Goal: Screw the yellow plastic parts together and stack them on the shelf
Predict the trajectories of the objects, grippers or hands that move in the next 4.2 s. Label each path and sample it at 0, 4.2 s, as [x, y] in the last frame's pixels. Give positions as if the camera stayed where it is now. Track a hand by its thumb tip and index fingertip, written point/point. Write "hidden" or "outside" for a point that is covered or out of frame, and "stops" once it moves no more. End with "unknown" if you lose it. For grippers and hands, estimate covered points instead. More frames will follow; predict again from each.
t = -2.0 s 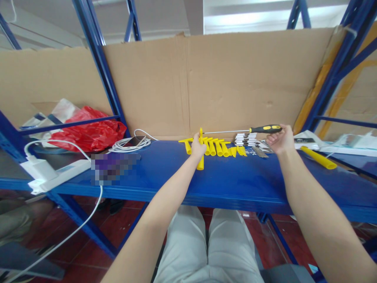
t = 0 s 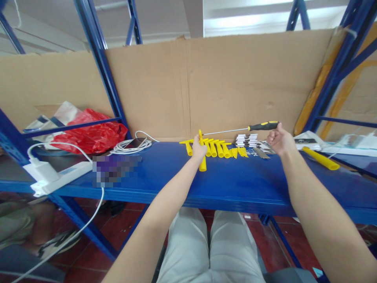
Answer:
black and yellow screwdriver: [250, 128] [233, 159]
left hand: [207, 144]/[201, 132] [207, 153]/[210, 145]
right hand: [276, 119]/[277, 129] [239, 153]/[252, 161]

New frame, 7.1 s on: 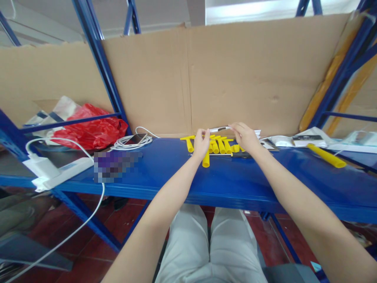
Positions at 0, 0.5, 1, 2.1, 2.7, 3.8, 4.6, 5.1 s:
assembled yellow plastic scraper: [206, 154] [206, 154] [205, 153] [198, 141] [190, 139] [220, 145] [221, 150] [224, 151]
black and white packaging card: [220, 129] [221, 120] [223, 121] [223, 127] [219, 129] [211, 133] [210, 131] [211, 139]
left hand: [208, 129]/[209, 133] [212, 131]/[208, 134] [208, 141]/[205, 136] [199, 132]/[197, 136] [186, 134]/[187, 135] [212, 133]/[210, 133] [209, 133]/[207, 134] [205, 139]/[202, 134]
right hand: [230, 128]/[224, 127] [233, 126]/[231, 122] [233, 127]/[232, 130] [232, 127]/[235, 132] [230, 128]/[234, 133] [221, 131]/[224, 136] [214, 140]/[220, 130] [217, 149]/[209, 148]

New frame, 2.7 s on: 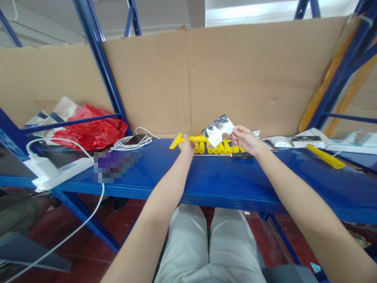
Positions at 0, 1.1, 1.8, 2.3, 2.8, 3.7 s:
assembled yellow plastic scraper: [190, 139] [219, 146] [220, 150] [224, 152] [236, 139] [329, 153]
black and white packaging card: [219, 130] [211, 134] [210, 132] [211, 140] [227, 122] [319, 134]
left hand: [185, 134]/[187, 135] [212, 134]/[210, 134] [208, 134]/[207, 134] [205, 140]/[202, 134] [208, 133]/[207, 127] [208, 139]/[212, 135]
right hand: [230, 129]/[234, 134] [220, 132]/[223, 137] [214, 141]/[219, 131] [217, 149]/[209, 149] [232, 141]/[223, 132] [318, 147]/[311, 144]

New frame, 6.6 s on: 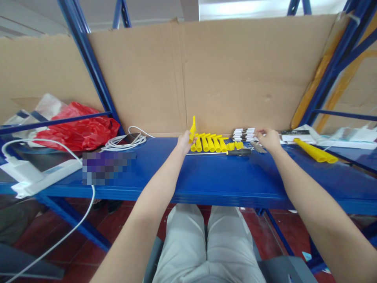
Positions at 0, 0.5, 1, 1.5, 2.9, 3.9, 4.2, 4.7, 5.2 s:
yellow T-shaped scraper handle: [192, 132] [189, 124] [205, 136] [203, 147] [206, 147] [205, 145] [206, 146] stops
metal scraper blade: hidden [259, 147] [258, 146] hidden [221, 139] [224, 137] [223, 138] [224, 140] [223, 141]
left hand: [189, 131]/[192, 131] [193, 126]/[195, 129] [208, 136]/[205, 137] [212, 148]/[208, 148] [211, 148]/[210, 144] [210, 146]/[218, 135] [209, 148]/[222, 139] stops
right hand: [258, 134]/[254, 132] [256, 135]/[253, 133] [258, 144]/[260, 146] unknown

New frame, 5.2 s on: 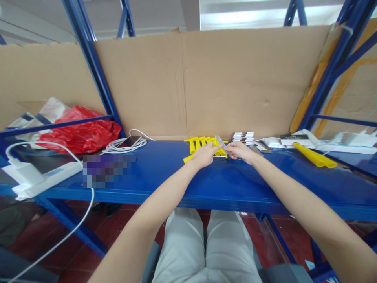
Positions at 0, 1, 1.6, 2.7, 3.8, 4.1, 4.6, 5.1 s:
small yellow clamp plate: hidden hidden [238, 149] [238, 149] [243, 142] [237, 134] [228, 135] [222, 146]
right hand: [221, 147]/[227, 151] [224, 149]/[229, 151] [241, 142]/[240, 145] [241, 148]/[243, 146] [240, 138]/[234, 137] [232, 133]/[232, 133] [223, 130]/[230, 137] [216, 144]/[227, 146]

